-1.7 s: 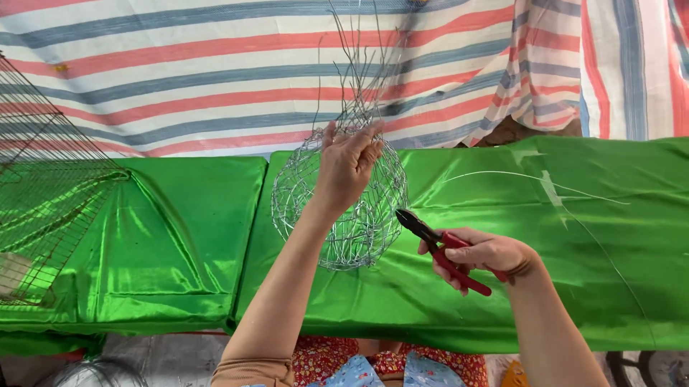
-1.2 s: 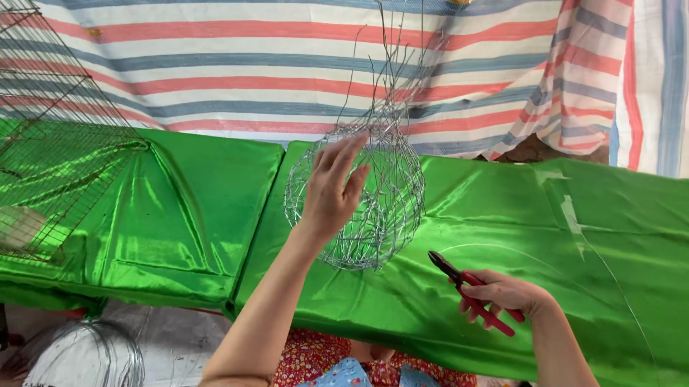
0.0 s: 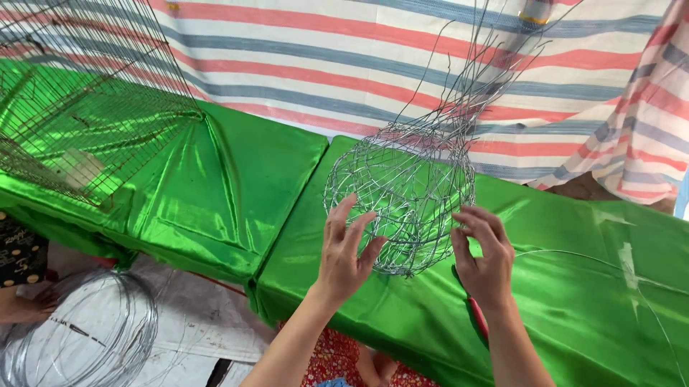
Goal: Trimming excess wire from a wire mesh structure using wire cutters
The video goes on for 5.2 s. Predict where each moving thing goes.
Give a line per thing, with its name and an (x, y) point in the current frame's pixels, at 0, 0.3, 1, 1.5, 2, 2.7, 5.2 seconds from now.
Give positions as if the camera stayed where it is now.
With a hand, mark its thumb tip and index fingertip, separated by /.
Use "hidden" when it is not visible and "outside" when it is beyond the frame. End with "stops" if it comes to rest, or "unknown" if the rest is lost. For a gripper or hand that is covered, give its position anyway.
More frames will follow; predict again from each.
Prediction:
left hand: (384, 236)/(375, 214) (417, 202)/(408, 191) (428, 194)/(422, 191) (422, 186)/(408, 181) (372, 252)/(346, 222) (376, 255)/(367, 250) unknown
right hand: (456, 230)/(453, 216) (437, 208)/(441, 192) (436, 207)/(444, 194) (438, 207)/(448, 193) (437, 232)/(449, 210) (423, 267)/(430, 257) unknown

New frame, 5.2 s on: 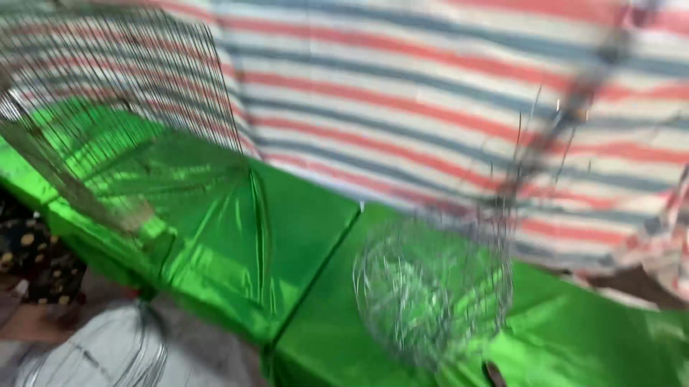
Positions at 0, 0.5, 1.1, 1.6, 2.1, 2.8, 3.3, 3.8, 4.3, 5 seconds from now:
wire mesh structure: (434, 285) (434, 285) (434, 285) (428, 287) (444, 252) (432, 254) (431, 259) (431, 264) stops

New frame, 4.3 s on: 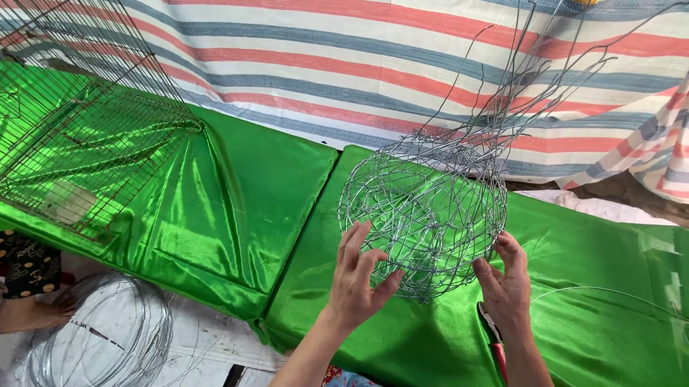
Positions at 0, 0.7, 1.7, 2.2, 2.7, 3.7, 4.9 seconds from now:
wire mesh structure: (424, 213) (425, 216) (421, 208) (410, 194) (388, 185) (405, 200) (412, 210)
left hand: (401, 272)/(385, 260) (412, 260)/(395, 245) (391, 252)/(364, 212) (364, 243)/(326, 206) (322, 218)/(308, 203) (323, 231)/(314, 205) (342, 219)/(342, 201)
right hand: (478, 262)/(496, 239) (477, 265)/(495, 241) (464, 259)/(484, 236) (453, 247)/(473, 221) (433, 242)/(444, 215) (442, 259)/(462, 223) (447, 263)/(460, 242)

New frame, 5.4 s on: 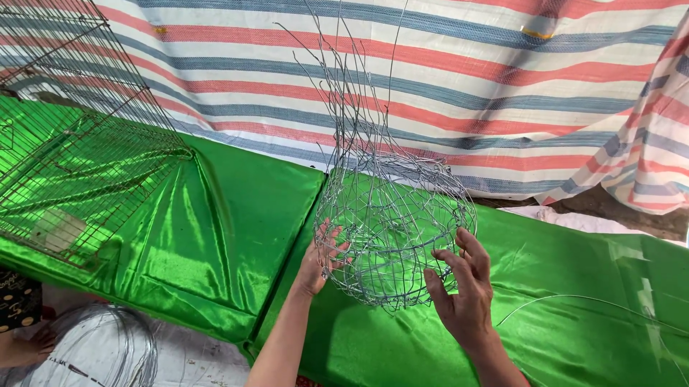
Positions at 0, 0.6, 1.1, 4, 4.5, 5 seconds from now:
wire mesh structure: (395, 226) (396, 226) (398, 226) (399, 254) (398, 247) (396, 230)
right hand: (430, 271)/(436, 254) (432, 270)/(436, 263) (436, 272)/(439, 264) (429, 322)/(437, 312) (429, 318)/(431, 305) (414, 287)/(428, 261)

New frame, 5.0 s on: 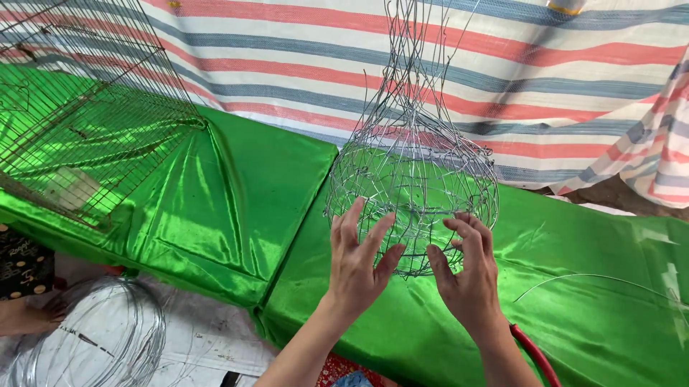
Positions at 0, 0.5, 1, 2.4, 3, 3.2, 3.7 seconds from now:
wire mesh structure: (413, 191) (409, 189) (408, 186) (411, 197) (418, 224) stops
left hand: (402, 245)/(392, 217) (399, 240)/(389, 213) (397, 238)/(387, 208) (391, 263)/(372, 219) (385, 299)/(374, 263) (335, 220)/(320, 191) (331, 198)/(334, 184)
right hand: (430, 250)/(445, 224) (417, 234)/(438, 220) (417, 233)/(436, 215) (426, 277)/(436, 246) (438, 266)/(466, 230) (437, 270)/(466, 233) (493, 275)/(499, 247)

